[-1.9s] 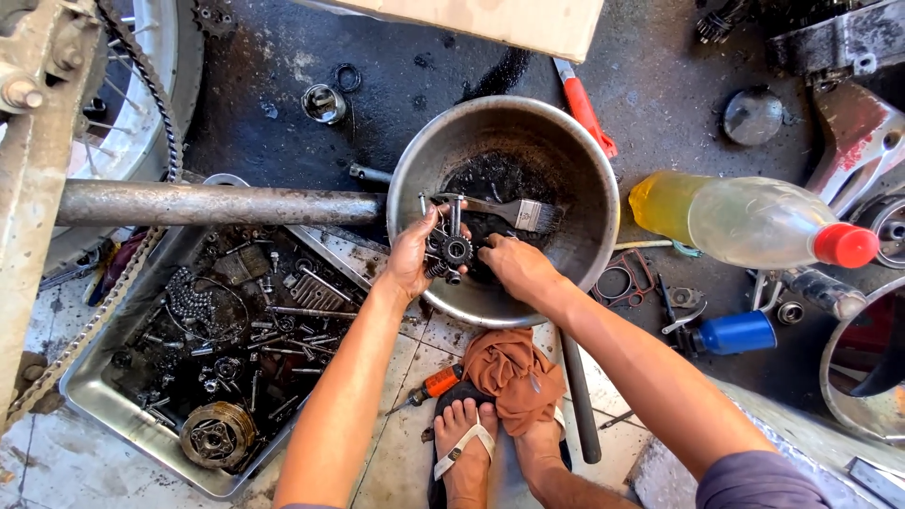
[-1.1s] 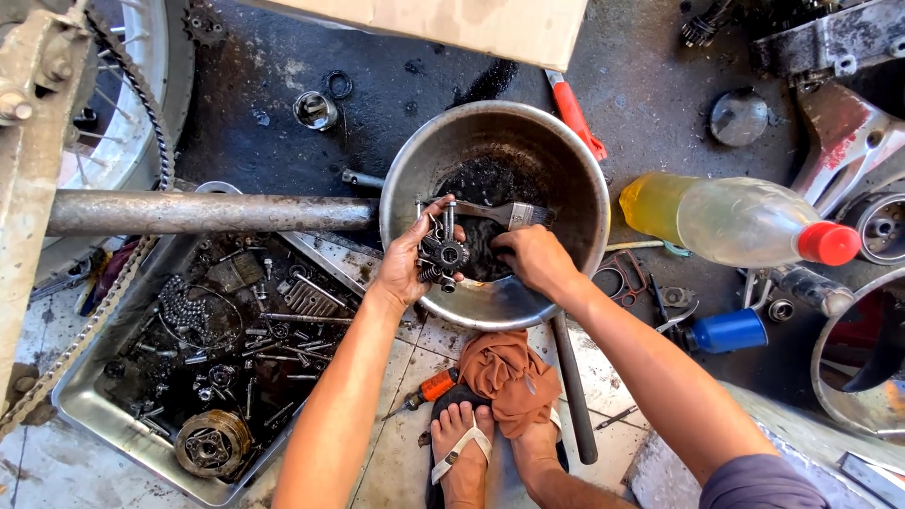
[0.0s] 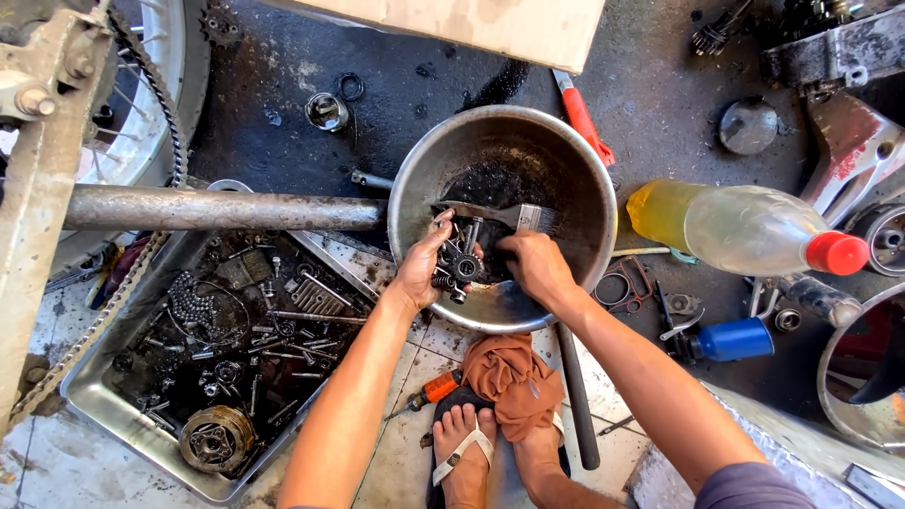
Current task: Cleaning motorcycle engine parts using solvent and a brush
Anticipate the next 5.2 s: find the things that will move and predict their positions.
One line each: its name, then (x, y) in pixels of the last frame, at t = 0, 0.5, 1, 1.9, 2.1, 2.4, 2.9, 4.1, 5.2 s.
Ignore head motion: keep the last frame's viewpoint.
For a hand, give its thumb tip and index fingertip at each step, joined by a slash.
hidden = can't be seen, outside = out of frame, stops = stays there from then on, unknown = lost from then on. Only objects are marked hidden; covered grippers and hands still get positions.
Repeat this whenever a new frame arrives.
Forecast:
plastic bottle of yellow solvent with red cap: (741, 229) (741, 229) (741, 229) (675, 217) (681, 223) (675, 235) (695, 241) (689, 260) (675, 286)
right hand: (510, 259)/(500, 252) (494, 260)/(490, 254) (525, 261)/(544, 232) (657, 245)/(615, 178) (650, 239)/(612, 187) (644, 285)/(601, 195) (656, 262)/(620, 193) (634, 265)/(608, 211) (624, 297)/(586, 249)

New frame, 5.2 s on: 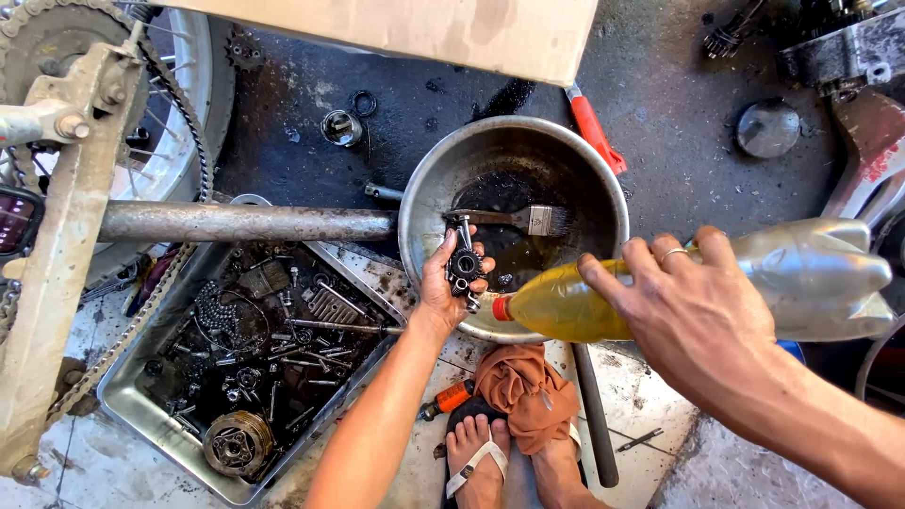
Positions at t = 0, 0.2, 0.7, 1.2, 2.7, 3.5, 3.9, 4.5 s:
bunch of small metal gears and bolts: (464, 264) (466, 263) (474, 267) (481, 272) (480, 280) (466, 268) stops
plastic bottle of yellow solvent with red cap: (693, 288) (695, 289) (703, 291) (719, 282) (747, 261) (742, 280) (733, 284) (727, 275)
left hand: (449, 232)/(470, 227) (446, 233)/(471, 225) (455, 233)/(489, 223) (462, 236)/(495, 231) (468, 246)/(496, 239) (448, 239)/(480, 223) (445, 234)/(475, 218) (457, 236)/(475, 225)
right hand: (637, 300)/(597, 251) (641, 306)/(597, 247) (644, 299)/(600, 243) (654, 284)/(607, 225) (675, 248)/(647, 194) (671, 283)/(643, 230) (662, 285)/(632, 235) (657, 273)/(619, 214)

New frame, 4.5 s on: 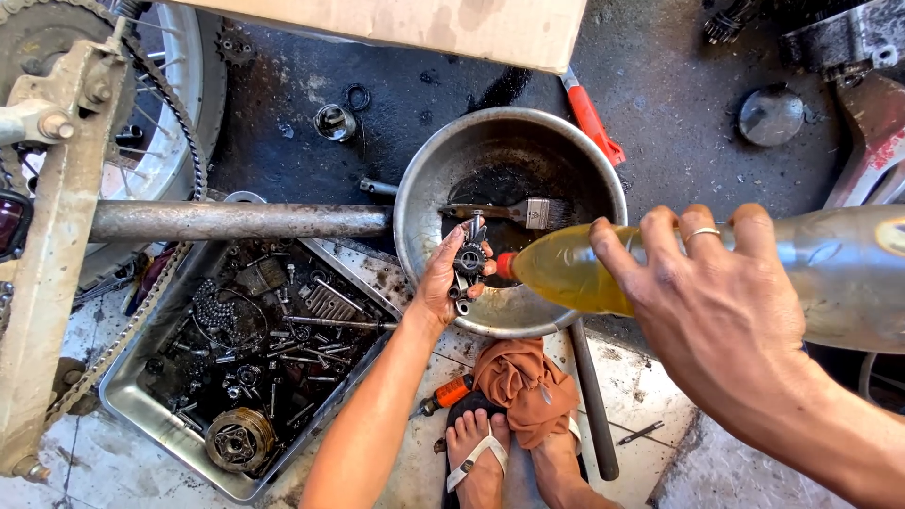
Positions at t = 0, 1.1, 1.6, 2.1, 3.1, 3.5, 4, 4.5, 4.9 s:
plastic bottle of yellow solvent with red cap: (728, 271) (728, 274) (736, 276) (703, 299) (709, 294) (708, 298) (687, 304) (687, 288) (654, 271)
left hand: (456, 232)/(474, 220) (455, 237)/(471, 233) (444, 235)/(475, 223) (448, 231)/(481, 221) (464, 234)/(499, 226) (459, 232)/(495, 223) (457, 228)/(487, 217) (453, 227)/(482, 217) (447, 219)/(478, 208)
right hand: (657, 269)/(618, 209) (661, 280)/(617, 219) (658, 273)/(626, 221) (636, 304)/(596, 245) (662, 273)/(636, 219) (659, 291)/(622, 227) (640, 295)/(605, 239) (647, 273)/(613, 213) (649, 294)/(601, 211)

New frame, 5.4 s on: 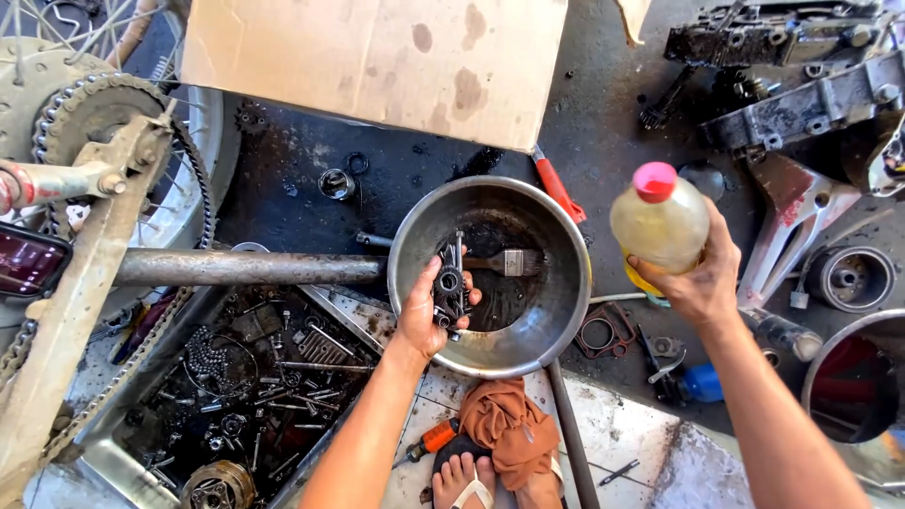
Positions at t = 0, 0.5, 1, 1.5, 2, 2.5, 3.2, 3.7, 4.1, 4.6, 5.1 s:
bunch of small metal gears and bolts: (450, 286) (441, 290) (451, 291) (452, 292) (447, 313) hidden hidden hidden hidden hidden hidden
plastic bottle of yellow solvent with red cap: (659, 226) (695, 250) (658, 277) stops
orange-brown cloth rag: (509, 427) (509, 427) (509, 427) (502, 408) (498, 396) (490, 401) (501, 344) (551, 358) (378, 494) outside outside
left hand: (431, 255)/(460, 247) (420, 262)/(446, 256) (433, 259)/(457, 252) (437, 266)/(459, 256) (433, 285)/(449, 276) outside (380, 242)/(467, 204) outside/(631, 411) (349, 383)/(442, 372) (416, 492)/(426, 396) (444, 414)/(455, 345)
right hand: (621, 264)/(685, 194) (637, 269)/(681, 250) (621, 311)/(655, 302) (505, 436)/(496, 413) (503, 430)/(491, 407) (490, 428)/(484, 419) (535, 371)/(550, 303) (660, 267)/(604, 268) outside unknown

